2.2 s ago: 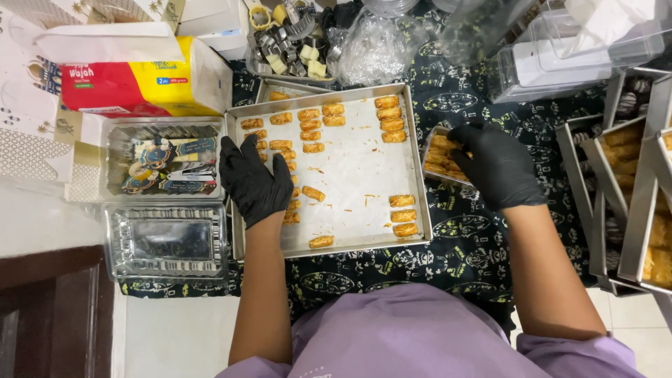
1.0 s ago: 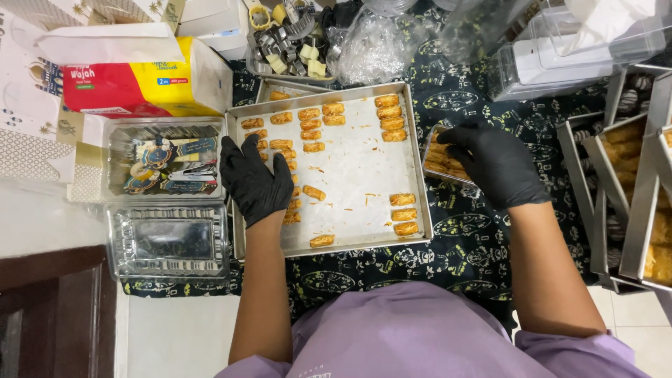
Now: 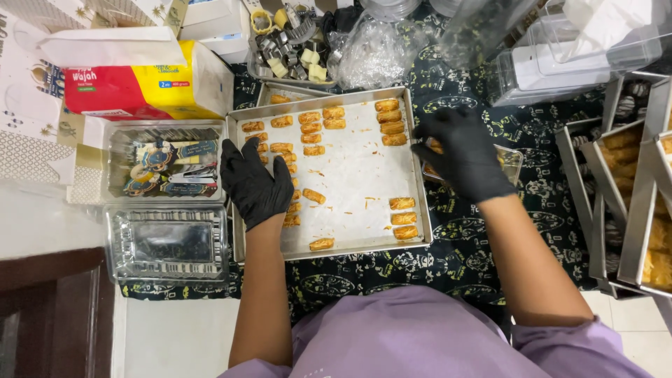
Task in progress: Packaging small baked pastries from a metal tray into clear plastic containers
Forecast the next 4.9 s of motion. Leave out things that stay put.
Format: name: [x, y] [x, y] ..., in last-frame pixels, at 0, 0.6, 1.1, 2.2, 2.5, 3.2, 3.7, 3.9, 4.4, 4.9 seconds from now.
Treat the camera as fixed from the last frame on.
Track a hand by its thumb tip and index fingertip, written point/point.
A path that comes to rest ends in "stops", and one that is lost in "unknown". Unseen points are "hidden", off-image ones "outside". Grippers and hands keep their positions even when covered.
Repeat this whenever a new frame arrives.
small golden pastry roll: [394, 140] [394, 143] [392, 144] [422, 137] [470, 132] [460, 148] [467, 164] [463, 169] stops
left hand: [275, 148]/[242, 131] [276, 158]/[253, 136] [276, 152]/[249, 130] [277, 156]/[255, 135] [280, 161]/[257, 141] stops
right hand: [416, 151]/[418, 137] [398, 151]/[407, 132] [398, 154]/[405, 140] [420, 156]/[428, 136] [473, 147]/[483, 130] [463, 160]/[469, 151] [476, 178]/[478, 164] [475, 179]/[478, 166] [472, 175]/[466, 161] [472, 179]/[467, 159]

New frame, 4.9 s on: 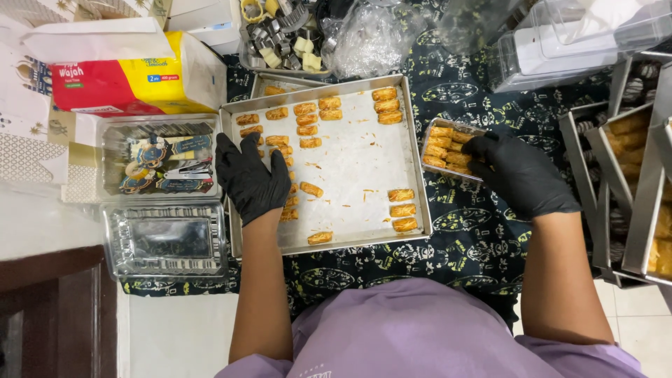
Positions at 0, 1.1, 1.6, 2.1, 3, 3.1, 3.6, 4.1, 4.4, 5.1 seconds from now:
small golden pastry roll: [390, 118] [390, 118] [390, 118] [390, 118] [390, 118] [390, 118] [387, 119] [388, 126] [389, 130] [387, 136]
left hand: [275, 155]/[254, 135] [276, 146]/[252, 126] [270, 129]/[236, 116] [280, 136]/[237, 120] [279, 145]/[250, 124] [278, 144]/[251, 124] [272, 150]/[253, 131] [273, 153]/[254, 135] [264, 142]/[245, 125] [264, 133]/[232, 122]
right hand: [471, 169]/[466, 148] [449, 152]/[439, 148] [445, 157]/[441, 149] [440, 164]/[434, 150] [453, 139]/[450, 130] [446, 128]/[448, 120] [383, 119]/[392, 110] [392, 120]/[400, 112] [382, 119]/[400, 117] [393, 129]/[402, 117]

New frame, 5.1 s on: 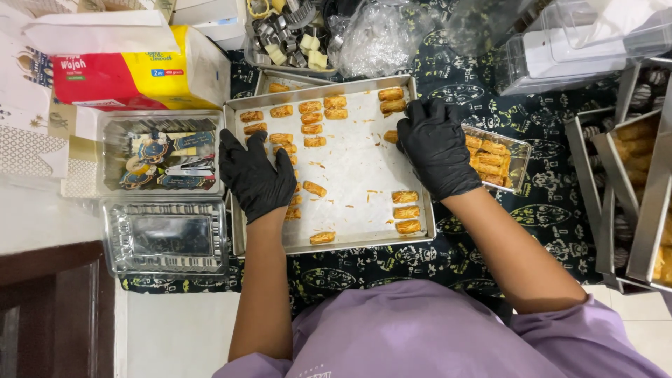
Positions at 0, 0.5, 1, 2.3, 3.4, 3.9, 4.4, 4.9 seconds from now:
small golden pastry roll: [393, 136] [501, 155] hidden hidden hidden hidden hidden hidden
small golden pastry roll: [393, 106] [393, 106] [393, 106] [393, 106] [389, 107] [390, 107] [392, 107] [376, 127]
left hand: [268, 131]/[237, 119] [282, 153]/[262, 132] [281, 153]/[262, 134] [278, 136]/[229, 126] [284, 143]/[249, 122] [278, 145]/[257, 125] [277, 132]/[236, 119] [286, 141]/[243, 122]
right hand: [399, 129]/[408, 118] [483, 159]/[485, 140] [476, 158]/[477, 139] [461, 153]/[451, 143] [391, 116]/[395, 97] [386, 103]/[401, 92] [396, 113]/[398, 92] [383, 140]/[381, 104]

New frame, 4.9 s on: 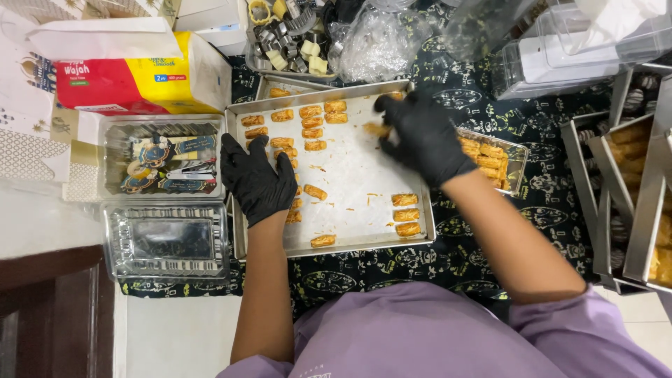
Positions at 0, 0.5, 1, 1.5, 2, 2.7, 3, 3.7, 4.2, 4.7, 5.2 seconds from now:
small golden pastry roll: [377, 130] [355, 168] [351, 169] [482, 123] [474, 140] [472, 141] [492, 149] stops
left hand: [287, 145]/[245, 126] [270, 141]/[231, 126] [287, 136]/[229, 130] [283, 156]/[265, 138] stops
right hand: [384, 143]/[382, 108] [361, 177]/[353, 141] [356, 176]/[352, 164] [488, 137]/[495, 115] [479, 152]/[488, 136] [472, 157]/[480, 137] [501, 161]/[506, 142] [506, 174]/[504, 158] [506, 179]/[503, 164] [497, 178]/[495, 157] [500, 176]/[492, 159]

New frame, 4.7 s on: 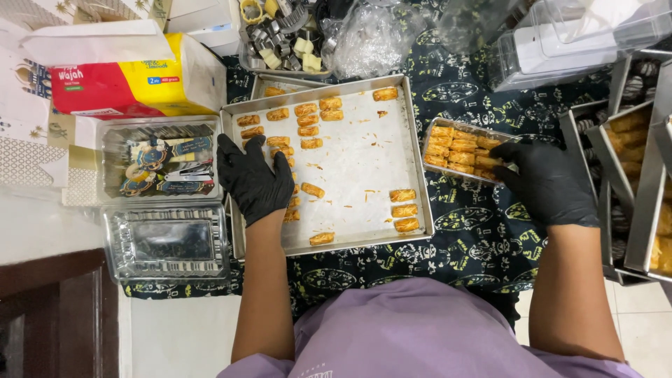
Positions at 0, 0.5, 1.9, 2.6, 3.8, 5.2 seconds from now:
left hand: [278, 156]/[259, 138] [278, 156]/[260, 138] [369, 167]/[372, 128] [430, 177]/[438, 136] [435, 174]/[441, 135] [434, 168]/[438, 139]
right hand: [494, 171]/[492, 150] [497, 169]/[490, 153] [445, 158]/[444, 149] [455, 144]/[457, 133] [463, 144]/[469, 136] [460, 165]/[459, 151]

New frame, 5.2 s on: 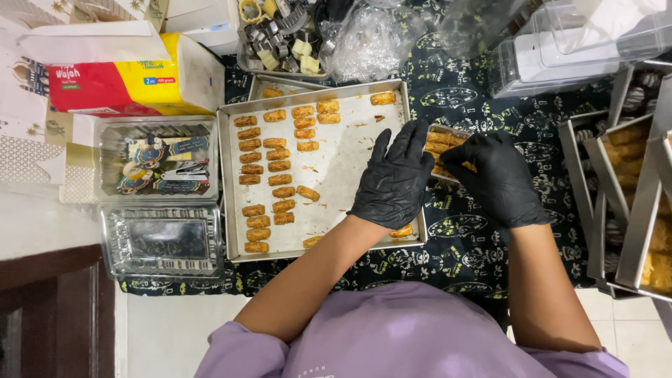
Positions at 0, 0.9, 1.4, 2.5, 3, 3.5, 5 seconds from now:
left hand: [429, 175]/[433, 146] [418, 179]/[430, 157] [422, 181]/[434, 156] [425, 183]/[435, 151] [425, 175]/[436, 143] [382, 169]/[409, 133] [293, 153]/[291, 147]
right hand: [457, 171]/[456, 157] [445, 173]/[447, 164] [449, 172]/[445, 166] [458, 161]/[457, 142] [456, 151]/[462, 139] [453, 150]/[458, 141] [372, 138]/[361, 130]

